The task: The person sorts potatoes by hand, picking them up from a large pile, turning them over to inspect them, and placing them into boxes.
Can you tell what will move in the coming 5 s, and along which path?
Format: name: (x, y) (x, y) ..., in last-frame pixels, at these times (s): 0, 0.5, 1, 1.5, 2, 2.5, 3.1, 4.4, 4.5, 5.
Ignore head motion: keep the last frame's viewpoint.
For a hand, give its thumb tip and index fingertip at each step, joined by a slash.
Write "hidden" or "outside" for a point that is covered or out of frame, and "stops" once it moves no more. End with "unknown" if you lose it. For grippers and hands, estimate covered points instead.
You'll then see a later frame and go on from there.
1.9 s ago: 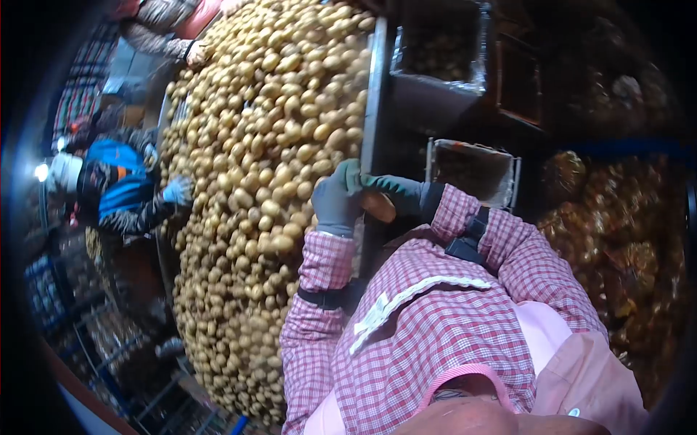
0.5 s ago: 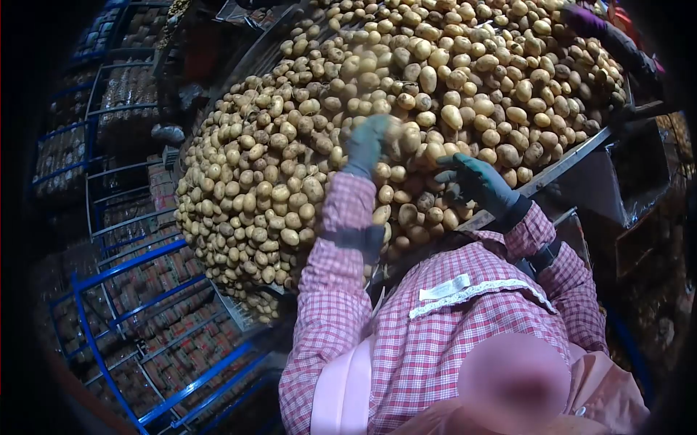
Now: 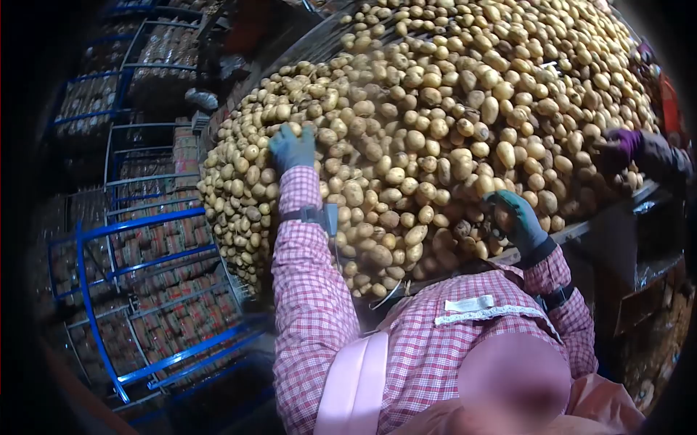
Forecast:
small brown potato: (502, 217) (506, 214) (496, 207) (489, 205) (514, 192) (572, 260) (611, 325) hidden hidden hidden
large oval potato: hidden hidden hidden hidden (470, 157) (581, 244) (624, 320) hidden hidden hidden
left hand: (311, 126)/(286, 121) (433, 78)/(407, 66) (359, 114)/(355, 109) (410, 118)/(399, 102) (471, 146)/(479, 127) (571, 219)/(580, 212) (580, 223)/(584, 225) (508, 216)/(518, 215) (490, 217)/(496, 212) (383, 164)/(358, 154)
right hand: (494, 214)/(489, 201) (511, 193)/(496, 194) (493, 185)/(479, 184) (490, 185)/(474, 185) (537, 189)/(516, 164) (596, 233)/(575, 234) (634, 322)/(621, 314) (604, 224)/(598, 213) (594, 203)/(585, 190) (551, 182)/(538, 169)

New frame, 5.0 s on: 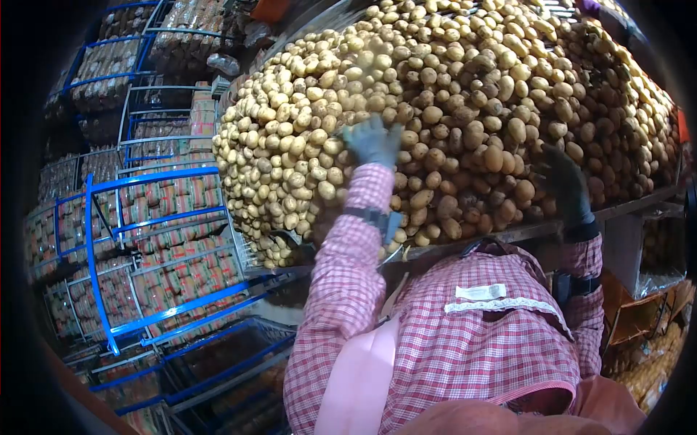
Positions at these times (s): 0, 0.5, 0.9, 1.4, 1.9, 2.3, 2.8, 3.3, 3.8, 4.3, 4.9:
left hand: (396, 125)/(372, 115) (415, 177)/(398, 153) (379, 245)/(349, 229) (403, 196)/(366, 184) (416, 133)/(386, 127) (430, 123)/(410, 114) (459, 95)/(441, 83) (466, 26)/(452, 14) (444, 30)/(420, 20) (474, 86)/(463, 62) (521, 110)/(498, 75)
right hand: (558, 160)/(546, 145) (442, 212)/(430, 213) (427, 267)/(414, 253) (434, 256)/(416, 243) (442, 198)/(428, 180) (447, 186)/(435, 168) (488, 126)/(479, 115) (541, 42)/(540, 41) (596, 92)/(589, 88) (614, 130)/(608, 121) (605, 140)/(598, 128)

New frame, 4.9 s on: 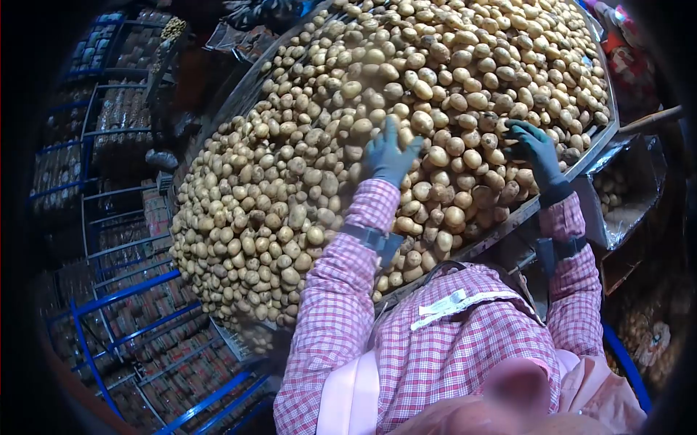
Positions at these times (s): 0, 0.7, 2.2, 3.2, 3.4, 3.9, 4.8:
small yellow potato: hidden (335, 220) (475, 204) (617, 238) hidden hidden hidden
oval tan potato: hidden (423, 93) (484, 235) (612, 248) (561, 226) (492, 241) (460, 254)
left hand: (422, 143)/(391, 117) (341, 223)/(334, 212) (463, 219)/(467, 186) (405, 183)/(402, 172) (376, 173)/(372, 161) (358, 192)/(350, 177) (445, 229)/(447, 213)
right hand: (517, 132)/(507, 123) (414, 83)/(425, 79) (475, 204)/(465, 212) (630, 226)/(617, 216) (573, 214)/(557, 204) (496, 213)/(476, 231) (449, 231)/(437, 229)

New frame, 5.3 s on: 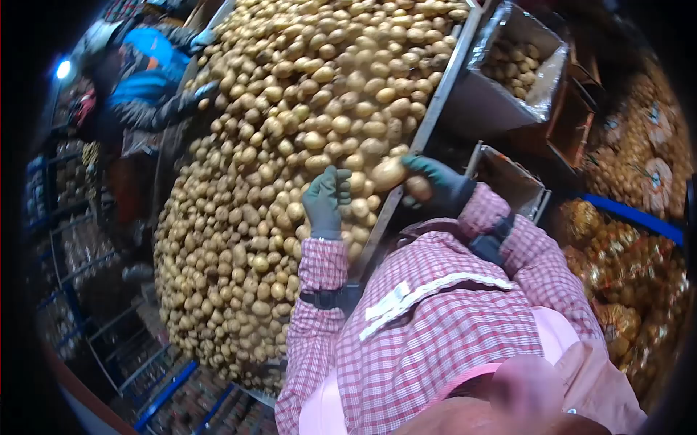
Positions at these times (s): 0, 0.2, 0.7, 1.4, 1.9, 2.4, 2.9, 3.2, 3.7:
oval tan potato: (418, 188) (469, 156) (526, 100) (533, 74) hidden hidden hidden hidden hidden
large oblong yellow potato: (390, 172) (449, 132) (515, 75) (530, 57) hidden hidden hidden hidden hidden
small tan potato: hidden hidden hidden hidden hidden hidden (345, 158) (343, 173) (341, 175)
left hand: (327, 169)/(343, 173) (283, 179)/(307, 182) (291, 190)/(299, 187) (286, 205)/(293, 201) (276, 215)/(285, 210) (279, 144)/(273, 138) (308, 149)/(302, 137) (260, 145)/(248, 138) (225, 207)/(215, 211)
right hand: (406, 158)/(390, 172) (466, 124)/(447, 127) (532, 73)/(520, 75) (538, 53)/(531, 56) (403, 63)/(402, 58) (345, 126)/(341, 127) (343, 139)/(336, 146) (332, 162)/(329, 166) (328, 164)/(320, 167)

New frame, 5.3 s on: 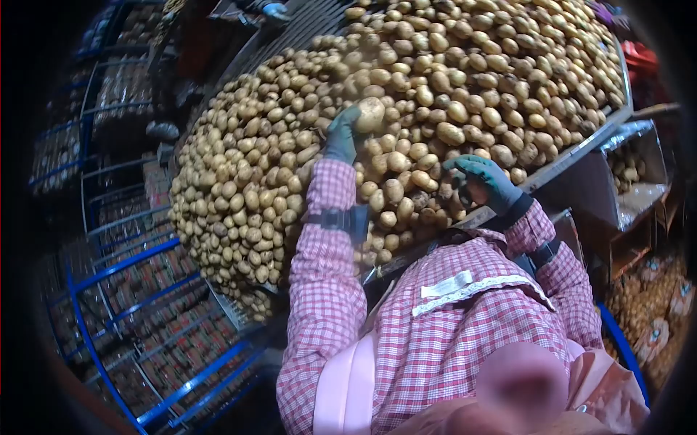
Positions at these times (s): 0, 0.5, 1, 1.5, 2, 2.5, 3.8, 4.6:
small tan potato: (477, 191) (541, 209) (582, 263) (594, 270) (627, 271) hidden hidden hidden
large pale potato: (368, 114) (542, 177) (595, 244) (606, 254) (638, 258) hidden hidden hidden
long pale potato: hidden hidden hidden hidden hidden hidden (315, 171) (428, 158)
round brown potato: hidden hidden hidden hidden hidden hidden (447, 202) (552, 194)
small brown potato: hidden hidden hidden hidden hidden (558, 200) (466, 223) (551, 222)
left hand: (355, 110)/(361, 106) (509, 161)/(516, 149) (413, 153)/(403, 133) (405, 177)/(395, 151) (408, 150)/(395, 132) (351, 180)/(345, 169) (321, 179)/(308, 165) (421, 164)/(432, 140)
right hand: (460, 177)/(447, 166) (548, 176)/(527, 180) (599, 244)/(586, 240) (612, 254)/(600, 249) (641, 258)/(632, 255) (560, 177)/(544, 167) (453, 194)/(441, 187) (568, 191)/(546, 189)

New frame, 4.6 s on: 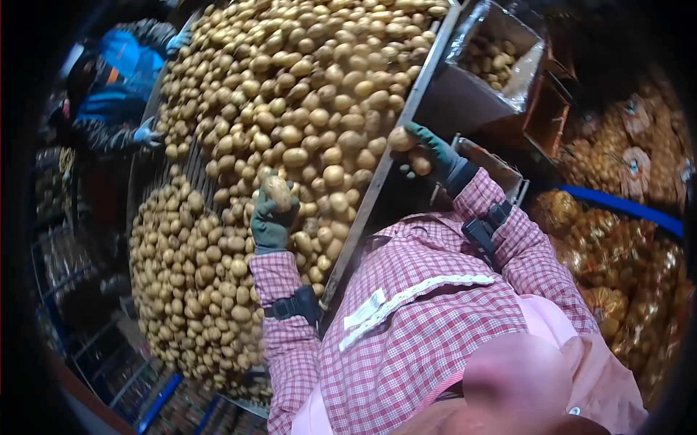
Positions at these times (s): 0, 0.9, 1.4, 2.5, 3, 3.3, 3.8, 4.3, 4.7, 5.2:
long pale potato: (277, 192) (326, 177) (351, 199) (350, 212) (363, 202) (419, 173) (563, 124) hidden hidden hidden
round tan potato: hidden hidden hidden (277, 220) (279, 209) (295, 182) (326, 156) (371, 183) (381, 202) (389, 195)
left hand: (271, 202)/(273, 176) (307, 173)/(324, 162) (286, 242)/(293, 233) (283, 226)/(270, 215) (257, 219)/(284, 196) (275, 165)/(304, 166) (323, 143)/(334, 136) (344, 178)/(353, 162) (339, 204)/(319, 182) (299, 163)/(290, 144)
right hand: (414, 124)/(394, 139) (519, 68)/(512, 62) (332, 186)/(328, 196) (332, 196)/(326, 206) (339, 178)/(338, 201) (406, 145)/(402, 159) (577, 109)/(577, 107) (368, 162)/(354, 169) (368, 196)/(363, 198) (372, 180)/(361, 183)

